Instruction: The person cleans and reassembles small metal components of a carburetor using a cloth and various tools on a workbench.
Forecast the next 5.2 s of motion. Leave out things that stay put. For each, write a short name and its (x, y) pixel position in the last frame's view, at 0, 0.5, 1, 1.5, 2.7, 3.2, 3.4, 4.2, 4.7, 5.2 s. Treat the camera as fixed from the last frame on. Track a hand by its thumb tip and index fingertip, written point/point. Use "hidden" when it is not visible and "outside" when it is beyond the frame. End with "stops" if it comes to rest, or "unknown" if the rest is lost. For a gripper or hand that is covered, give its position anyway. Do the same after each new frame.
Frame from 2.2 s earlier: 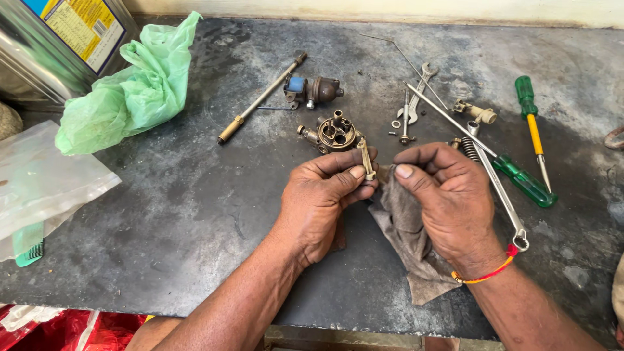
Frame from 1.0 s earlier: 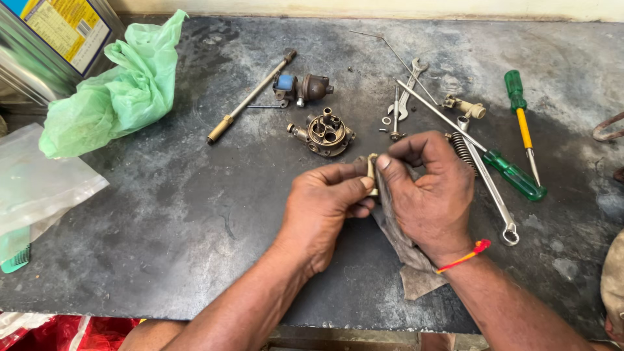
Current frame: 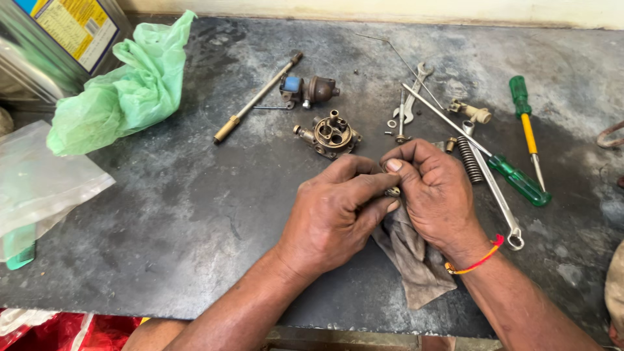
small brass carburetor nozzle: (393, 191) (313, 122) (355, 144) (359, 155) (353, 166) stops
grey-brown cloth rag: (409, 249) (383, 245) (363, 256) (381, 257) stops
hacksaw blade: (440, 145) (440, 145) (440, 145) (436, 167) (397, 181) (391, 184) (385, 189) (381, 172) (370, 167) (370, 166)
left hand: (396, 202)/(399, 171) (308, 128)/(311, 108) (344, 151)/(348, 129) (344, 155)/(349, 137) (346, 173)/(341, 163) (344, 177)/(340, 165) (343, 177)/(339, 165) (341, 182)/(337, 175) stops
right hand: (391, 163)/(385, 167) (358, 188)/(360, 179) (327, 255)/(332, 238) (422, 189)/(444, 164) (412, 195)/(425, 184) (401, 199)/(414, 188) (394, 198)/(414, 193) (384, 181)/(383, 161) (382, 181)/(375, 163) (382, 179)/(377, 162)

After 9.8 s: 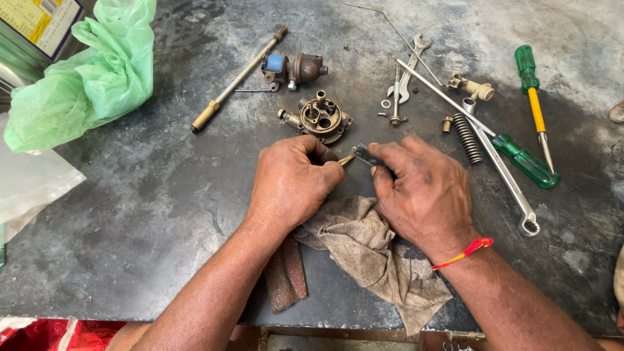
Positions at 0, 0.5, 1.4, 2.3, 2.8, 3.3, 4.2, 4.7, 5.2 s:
hacksaw blade: (368, 156) (372, 155) (386, 152) (362, 157) (374, 153) (371, 154) stops
left hand: (334, 168)/(328, 166) (335, 176)/(333, 165) (337, 174)/(333, 164) (337, 174)/(331, 168) (337, 175)/(332, 166) (335, 182)/(332, 170) stops
right hand: (377, 173)/(372, 152) (382, 169)/(376, 148) (384, 161)/(382, 141) (376, 172)/(370, 153) (378, 167)/(374, 147) (378, 167)/(373, 148) (382, 169)/(376, 148) (381, 169)/(374, 155) (385, 159)/(378, 150)

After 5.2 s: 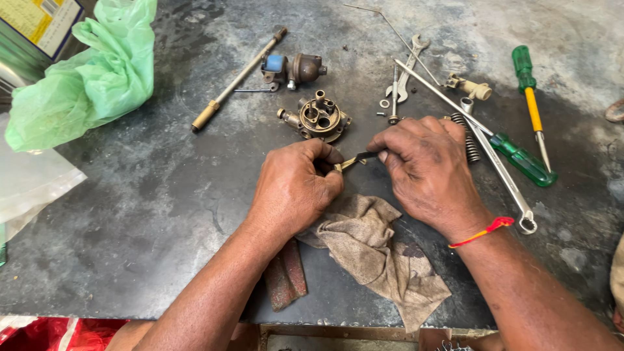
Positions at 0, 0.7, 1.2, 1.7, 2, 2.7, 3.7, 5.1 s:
hacksaw blade: (368, 155) (365, 158) (369, 156) (364, 154) (364, 155) (360, 157) (357, 158) (353, 163)

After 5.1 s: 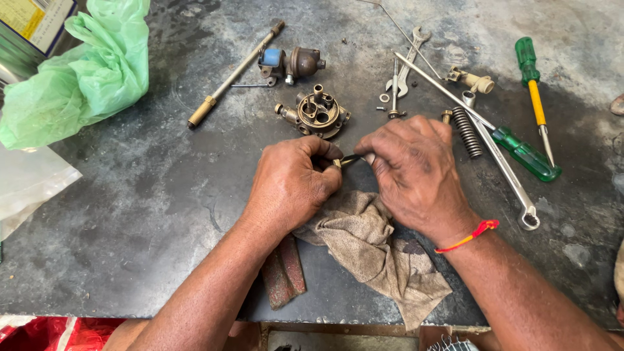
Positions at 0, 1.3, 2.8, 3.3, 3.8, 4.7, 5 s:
hacksaw blade: (351, 158) (377, 145) (359, 156) (357, 159) (359, 159) (352, 162) (342, 163)
left hand: (332, 173)/(334, 157) (343, 170)/(328, 144) (327, 175)/(326, 163) (330, 178)/(326, 163) stops
right hand: (376, 157)/(366, 149) (392, 148)/(387, 140) (375, 160)/(369, 149) (377, 165)/(368, 155) (376, 164)/(368, 155) (374, 169)/(361, 154) (369, 170)/(355, 156)

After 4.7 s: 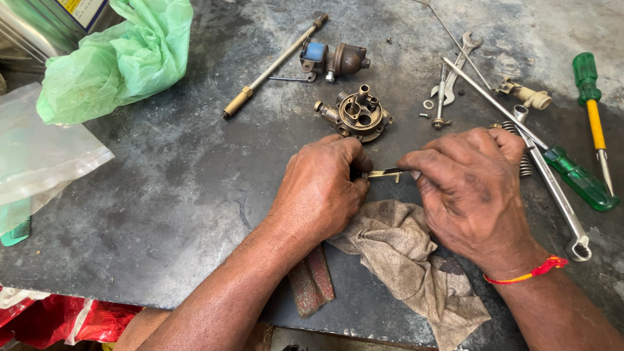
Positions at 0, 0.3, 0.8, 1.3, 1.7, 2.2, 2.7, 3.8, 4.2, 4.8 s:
small brass carburetor nozzle: (381, 174) (381, 174) (382, 172) (382, 173) (383, 174) (385, 174) (385, 176) (381, 177) (382, 177) (389, 153)
hacksaw blade: (396, 170) (385, 170) (391, 172) (398, 170) (402, 170) (404, 170) (403, 172) (385, 174) (387, 174) (542, 177)
left hand: (363, 184)/(362, 170) (364, 183)/(361, 171) (368, 186)/(364, 169) (364, 187)/(360, 175) (365, 189)/(363, 174) (367, 188)/(365, 175) (368, 188)/(367, 173) (366, 188)/(365, 173) (366, 185)/(364, 172) (371, 168)/(364, 154)
right hand: (419, 179)/(407, 162) (413, 180)/(400, 164) (412, 179)/(401, 165) (418, 175)/(409, 164) (420, 174)/(411, 164) (423, 174)/(414, 166) (421, 176)/(413, 166) (405, 182)/(397, 167) (406, 182)/(398, 167) (411, 229)/(418, 205)

